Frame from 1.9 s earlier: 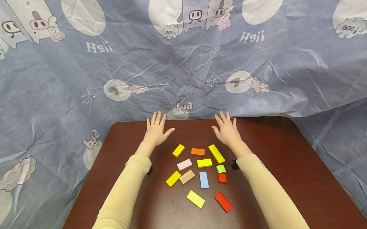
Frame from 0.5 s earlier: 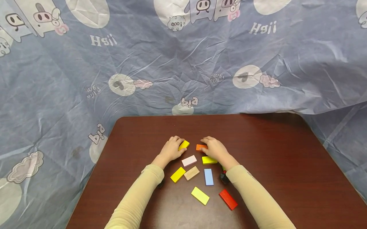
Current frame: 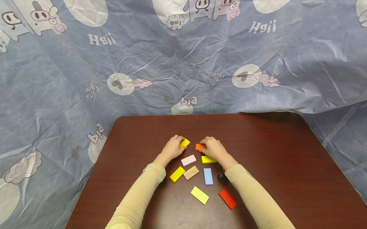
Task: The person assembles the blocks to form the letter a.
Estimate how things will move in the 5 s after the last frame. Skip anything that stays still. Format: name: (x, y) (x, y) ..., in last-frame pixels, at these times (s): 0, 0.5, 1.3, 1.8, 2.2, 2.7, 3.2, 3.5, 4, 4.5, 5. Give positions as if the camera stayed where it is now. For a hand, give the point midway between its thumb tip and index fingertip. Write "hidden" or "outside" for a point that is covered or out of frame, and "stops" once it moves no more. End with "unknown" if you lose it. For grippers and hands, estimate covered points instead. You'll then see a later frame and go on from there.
orange rectangular block: (201, 147) (200, 142) (198, 139) stops
right hand: (204, 147) (204, 143) (201, 139) (200, 139) (200, 138) (209, 134) (224, 143) (227, 150) (222, 149) (216, 150) (215, 149)

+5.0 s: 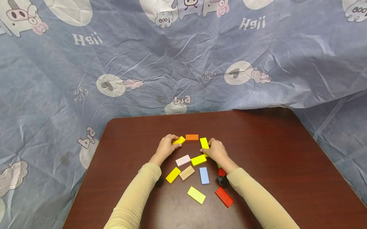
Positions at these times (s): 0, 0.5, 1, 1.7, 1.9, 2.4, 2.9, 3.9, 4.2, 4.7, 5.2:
left hand: (185, 142) (185, 141) (186, 140) (193, 150) (197, 158) (198, 161) (198, 159) stops
right hand: (209, 148) (209, 148) (209, 148) (209, 148) (209, 148) (209, 148) (209, 148) (209, 148) (209, 148) (209, 148) (219, 148)

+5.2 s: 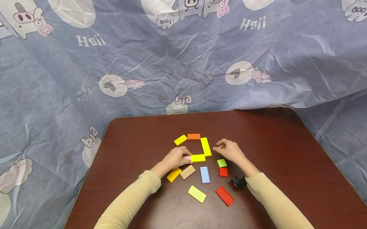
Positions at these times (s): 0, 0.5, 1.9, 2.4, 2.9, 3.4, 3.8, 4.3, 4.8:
small green square block: (222, 163) (221, 163) (209, 160) stops
right hand: (220, 148) (228, 162) (214, 161) (214, 160) (211, 156) stops

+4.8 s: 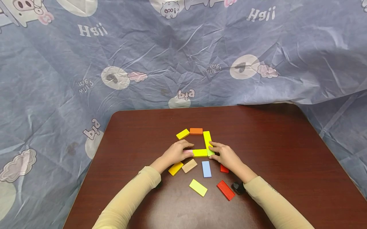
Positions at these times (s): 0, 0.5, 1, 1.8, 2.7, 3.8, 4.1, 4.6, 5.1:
golden yellow rectangular block: (175, 169) (175, 169) (176, 167) (174, 163) (175, 163) hidden hidden (176, 160) (176, 160)
natural wood block: (189, 166) (189, 166) (189, 166) (189, 166) (189, 166) (190, 165) (190, 167) (185, 175) (182, 180)
left hand: (198, 150) (182, 156) (181, 167) (179, 161) (180, 160) (195, 167) (194, 168) (190, 176) (185, 180)

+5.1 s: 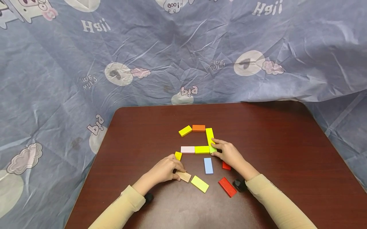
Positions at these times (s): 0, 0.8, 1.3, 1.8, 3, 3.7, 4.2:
left hand: (187, 176) (185, 174) (187, 176) (187, 175) (201, 183) (197, 183) (196, 179)

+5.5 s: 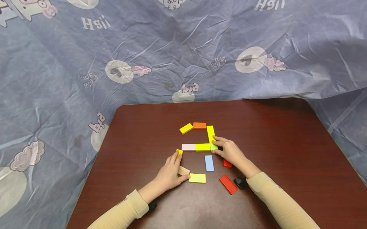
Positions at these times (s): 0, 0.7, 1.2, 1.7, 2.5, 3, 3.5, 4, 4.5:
small red square block: (227, 163) (227, 163) (227, 163) (228, 163) (227, 162) (221, 166) (216, 169) (211, 170) (211, 171)
right hand: (216, 147) (217, 147) (219, 158) (228, 163) (229, 163) (223, 167) (217, 171) (213, 173) (212, 173)

